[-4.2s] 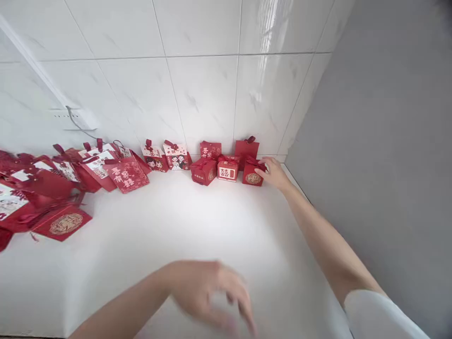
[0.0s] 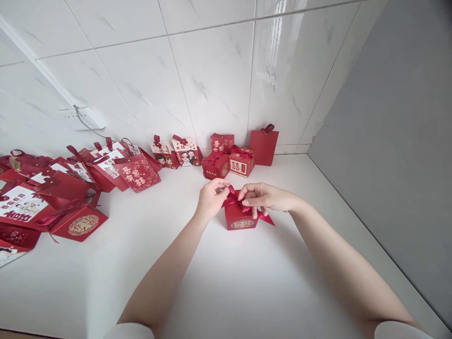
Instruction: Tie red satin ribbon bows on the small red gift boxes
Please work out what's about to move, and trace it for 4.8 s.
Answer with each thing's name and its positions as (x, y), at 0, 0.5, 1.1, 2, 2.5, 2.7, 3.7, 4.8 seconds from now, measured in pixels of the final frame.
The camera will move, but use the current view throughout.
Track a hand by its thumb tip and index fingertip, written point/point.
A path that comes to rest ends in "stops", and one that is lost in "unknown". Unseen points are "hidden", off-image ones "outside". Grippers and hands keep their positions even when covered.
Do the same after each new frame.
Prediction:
left hand: (229, 190)/(231, 185) (226, 189)/(221, 194) (228, 182)/(224, 189) (230, 190)/(226, 191) (229, 190)/(225, 190) (228, 190)/(225, 190) (226, 193)/(217, 191) (224, 185)/(225, 189)
right hand: (242, 203)/(241, 202) (246, 194)/(245, 196) (246, 186)/(245, 188) (243, 190)/(244, 189) (243, 187)/(244, 188) (243, 189)/(244, 190) (245, 195)/(248, 195) (248, 190)/(245, 190)

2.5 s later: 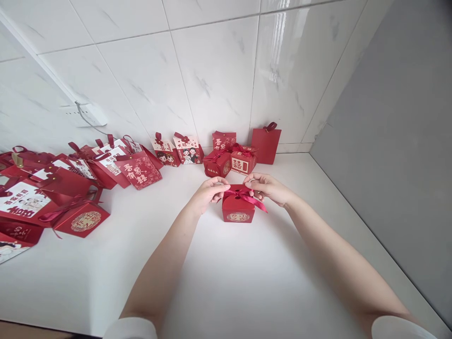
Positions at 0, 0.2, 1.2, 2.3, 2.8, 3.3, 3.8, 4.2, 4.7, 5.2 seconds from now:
small red gift box with gold emblem and satin bow: (239, 204) (239, 204) (238, 204) (239, 205) (243, 217) (241, 213) (241, 208) (242, 211) (241, 213) (241, 207)
left hand: (232, 187)/(228, 187) (230, 187)/(227, 187) (229, 190)/(219, 189) (227, 182)/(227, 186) (229, 184)/(229, 192) (230, 184)/(228, 192) (230, 185)/(229, 193) (230, 185)/(229, 193) (230, 184)/(229, 193) (231, 187)/(235, 193)
right hand: (246, 185)/(246, 186) (246, 187)/(247, 188) (248, 192)/(250, 193) (251, 187)/(248, 188) (264, 197)/(270, 196) (263, 198)/(272, 199) (263, 196)/(270, 199) (263, 195)/(270, 198) (262, 192)/(262, 194) (250, 186)/(247, 183)

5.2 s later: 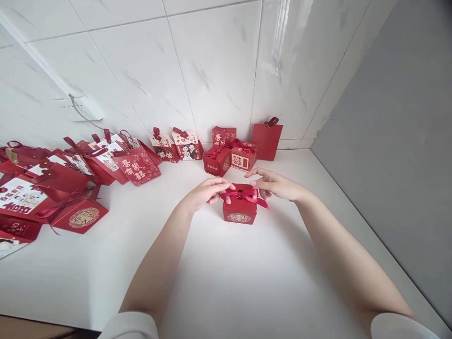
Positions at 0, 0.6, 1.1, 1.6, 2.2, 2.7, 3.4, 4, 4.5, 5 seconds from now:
small red gift box with gold emblem and satin bow: (240, 204) (237, 202) (237, 204) (239, 205) (241, 196) (235, 194) (238, 184) stops
left hand: (231, 184)/(235, 190) (225, 178)/(228, 184) (226, 175)/(224, 186) (227, 177)/(225, 188) (225, 178)/(226, 181) (230, 196)/(223, 165) (227, 181)/(231, 176) (227, 181)/(228, 178) stops
right hand: (251, 183)/(247, 180) (252, 183)/(247, 180) (250, 178)/(243, 175) (251, 179)/(244, 176) (257, 170)/(255, 167) (249, 199)/(245, 163) (247, 180)/(244, 172) (248, 181)/(243, 175) stops

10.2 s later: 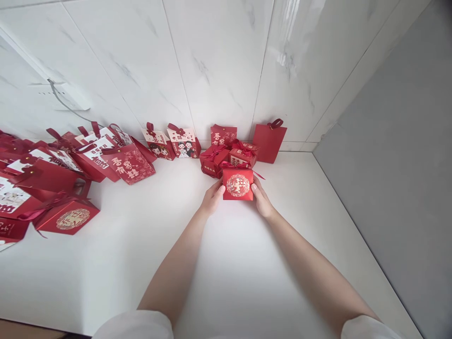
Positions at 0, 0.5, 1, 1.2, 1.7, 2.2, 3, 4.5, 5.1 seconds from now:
left hand: (225, 185)/(229, 177) (224, 185)/(229, 177) (224, 185)/(229, 177) (224, 185)/(229, 177) (239, 200)/(217, 170) (223, 184)/(224, 172) stops

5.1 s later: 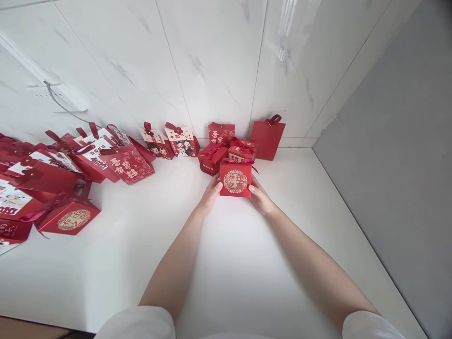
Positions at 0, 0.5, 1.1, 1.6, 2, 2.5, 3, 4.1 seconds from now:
small red gift box with gold emblem and satin bow: (235, 179) (232, 184) (242, 187) (243, 187) (237, 186) (232, 180) stops
left hand: (222, 182)/(224, 169) (213, 179)/(230, 183) (225, 183)/(228, 189) (226, 182)/(229, 185) (217, 181)/(230, 185) (222, 186)/(221, 168) (222, 181)/(226, 171) (222, 180)/(225, 173)
right hand: (249, 185)/(243, 169) (250, 181)/(241, 174) (249, 177)/(243, 181) unknown

